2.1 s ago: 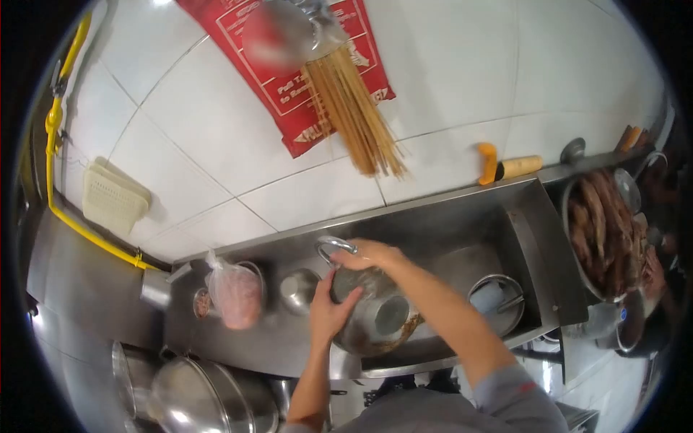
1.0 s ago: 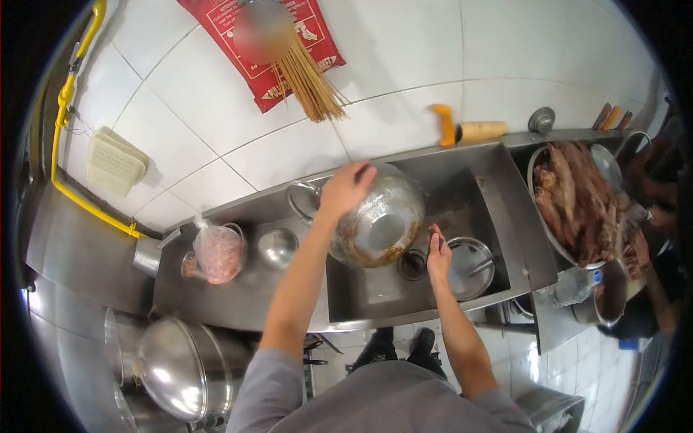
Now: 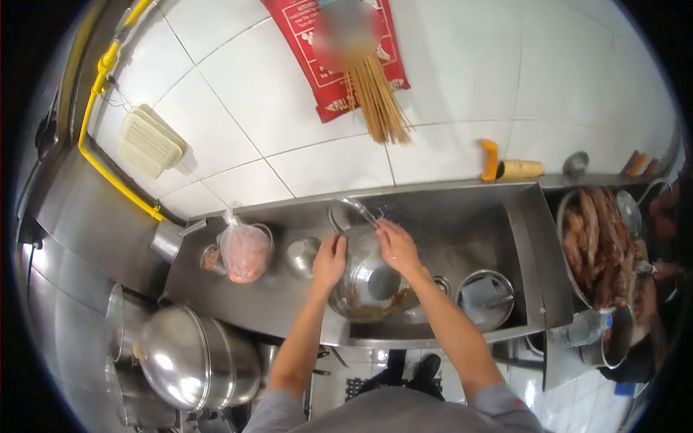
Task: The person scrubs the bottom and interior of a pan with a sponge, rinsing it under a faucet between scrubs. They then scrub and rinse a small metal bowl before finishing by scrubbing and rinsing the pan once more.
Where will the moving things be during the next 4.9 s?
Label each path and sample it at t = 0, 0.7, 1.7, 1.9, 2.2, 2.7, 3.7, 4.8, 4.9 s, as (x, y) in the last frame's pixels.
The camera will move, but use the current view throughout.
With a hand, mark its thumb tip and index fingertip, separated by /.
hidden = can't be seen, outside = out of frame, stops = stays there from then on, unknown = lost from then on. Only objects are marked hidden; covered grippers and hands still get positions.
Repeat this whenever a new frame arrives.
metal pan with black handle: (368, 276) (357, 276) (360, 274) (361, 274) (378, 284) (389, 289) (421, 268) stops
dark scouring sponge: (380, 229) (357, 222) hidden hidden hidden (471, 282) hidden (445, 245) (446, 246)
left hand: (342, 236)/(338, 229) (349, 278)/(326, 254) (337, 230)/(339, 227) (333, 235)/(335, 227) (355, 237)/(355, 235) (366, 265)/(363, 274) (414, 218)/(411, 234) (401, 216)/(401, 231) (405, 216)/(405, 227)
right hand: (379, 229)/(378, 218) (346, 205)/(344, 221) (469, 304)/(469, 291) (464, 301)/(465, 295) (469, 299)/(469, 296) (469, 275)/(465, 269) (445, 249)/(439, 233) (426, 267)/(419, 246) (442, 238)/(440, 218)

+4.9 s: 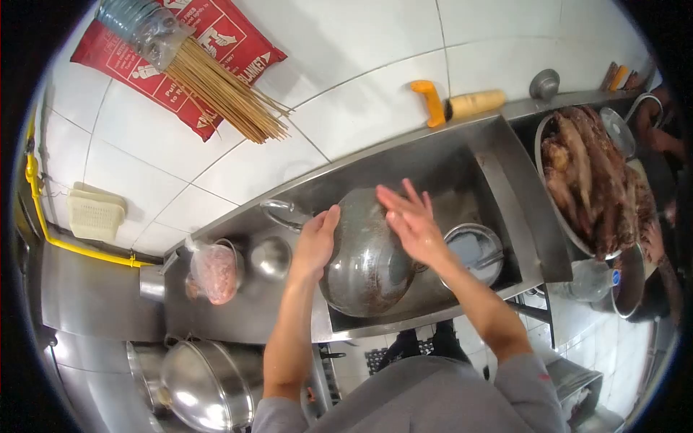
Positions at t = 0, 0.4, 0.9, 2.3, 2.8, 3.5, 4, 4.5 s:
metal pan with black handle: (368, 254) (376, 244) (382, 228) (379, 223) (394, 210) (398, 203) (393, 214) (397, 208)
left hand: (334, 204)/(344, 213) (347, 189)/(357, 193) (358, 164)/(371, 170) (352, 167)/(358, 174) (362, 224)/(377, 236) (353, 216)/(373, 230) (348, 216)/(365, 235) (358, 221)/(375, 229)
right hand: (386, 218)/(379, 193) (374, 279)/(357, 260) (386, 254)/(375, 229) (408, 161)/(397, 154) (405, 209)/(398, 186) (380, 245)/(369, 218) (391, 161)/(384, 157) (387, 158)/(381, 150)

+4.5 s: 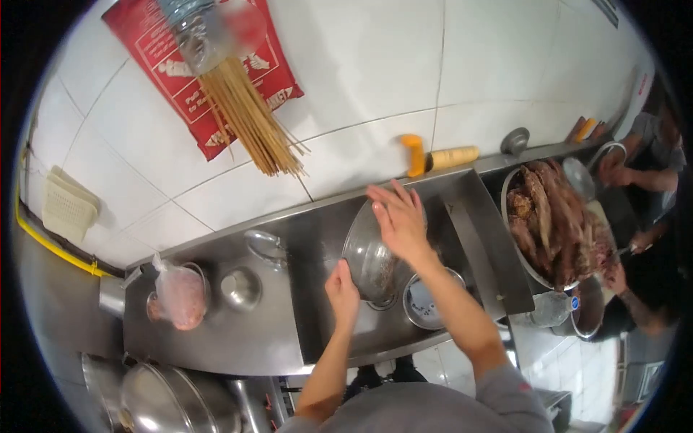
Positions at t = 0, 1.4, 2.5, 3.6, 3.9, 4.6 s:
metal pan with black handle: (377, 249) (394, 240) (369, 266) (336, 299) (328, 304) (318, 313)
left hand: (341, 259)/(354, 267) (348, 255)/(363, 271) (318, 257)/(321, 252) (284, 279)/(287, 282) (281, 287)/(286, 291) (271, 302)/(278, 296)
right hand: (377, 204)/(370, 195) (374, 293)/(368, 268) (409, 213)/(400, 211) (378, 286)/(375, 270) (355, 295)/(347, 279) (323, 306)/(315, 294)

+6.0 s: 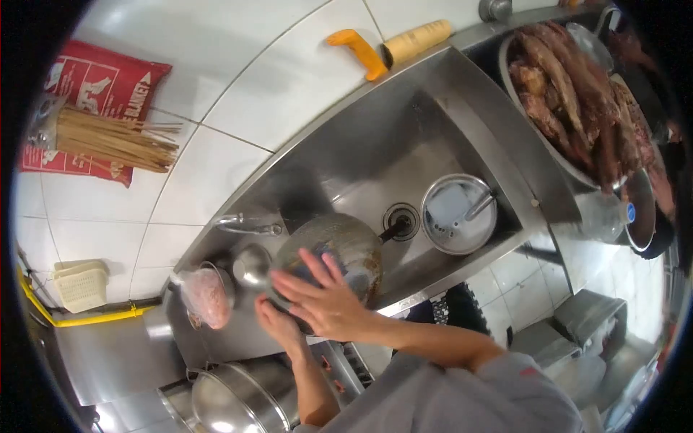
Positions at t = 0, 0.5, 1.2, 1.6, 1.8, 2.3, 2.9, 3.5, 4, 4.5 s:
metal pan with black handle: (329, 263) (317, 274) (319, 272) (321, 272) (331, 262) (330, 278) (327, 279) (325, 278) (320, 281) (337, 268)
dark scouring sponge: (324, 271) hidden hidden hidden (316, 244) hidden hidden hidden hidden hidden
right hand: (294, 308)/(283, 278) (355, 245)/(351, 224) (332, 263)/(325, 244) (350, 225)/(336, 219) (303, 270)/(291, 250) (352, 234)/(335, 229) (349, 253)/(335, 237) (345, 270)/(331, 251) (332, 265)/(318, 244) (303, 306)/(288, 283)

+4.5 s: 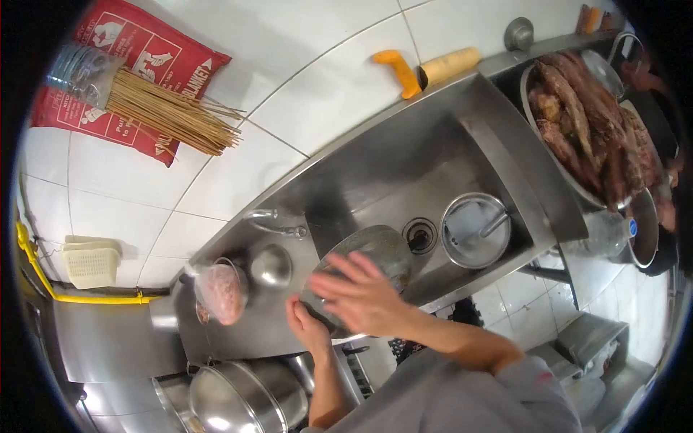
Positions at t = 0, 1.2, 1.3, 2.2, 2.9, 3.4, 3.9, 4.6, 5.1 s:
metal pan with black handle: (363, 271) (389, 255) (396, 255) (395, 238) (393, 239) (391, 235) (393, 232) (390, 235) (395, 230)
left hand: (295, 299)/(305, 292) (354, 252)/(348, 270) (365, 250)/(360, 268) (379, 222)/(376, 242) (372, 224)/(371, 243) (365, 234)/(362, 254) (360, 231)/(360, 254) stops
right hand: (332, 300)/(320, 278) (437, 221)/(431, 206) (437, 220)/(432, 204) (423, 219)/(429, 203) (423, 206)/(423, 193) (406, 225)/(409, 207) (383, 243)/(384, 222) (385, 243)/(388, 220) (376, 251)/(380, 230)

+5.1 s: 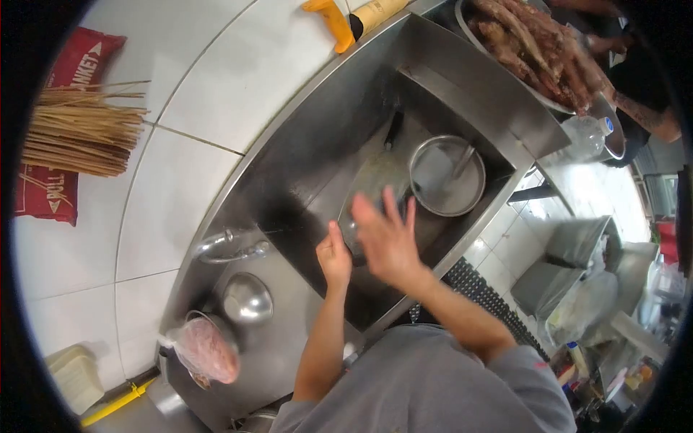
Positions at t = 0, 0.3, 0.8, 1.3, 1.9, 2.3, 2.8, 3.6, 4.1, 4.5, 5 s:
metal pan with black handle: (370, 202) (366, 211) (373, 197) (367, 210) (362, 221) (360, 220) (362, 221) (365, 203) (368, 208) (358, 213) (350, 213)
dark scouring sponge: (397, 210) (397, 211) (397, 213) hidden hidden hidden hidden (359, 207) hidden hidden hidden
left hand: (331, 219)/(343, 244) (332, 218)/(343, 243) (329, 220)/(342, 245) (330, 222)/(344, 244) (319, 224)/(338, 240) (366, 248)/(340, 242) (370, 255)/(346, 245) (371, 251)/(348, 238) (368, 250)/(347, 238) (369, 242)/(345, 229) (296, 247)/(269, 238)
right hand: (362, 233)/(358, 207) (380, 179)/(378, 161) (365, 233)/(357, 206) (374, 175)/(371, 158) (365, 213)/(349, 202) (362, 227)/(338, 221) (380, 207)/(348, 199) (369, 241)/(339, 236) (380, 161)/(367, 155) (364, 205)/(354, 183) (343, 167)/(334, 158)

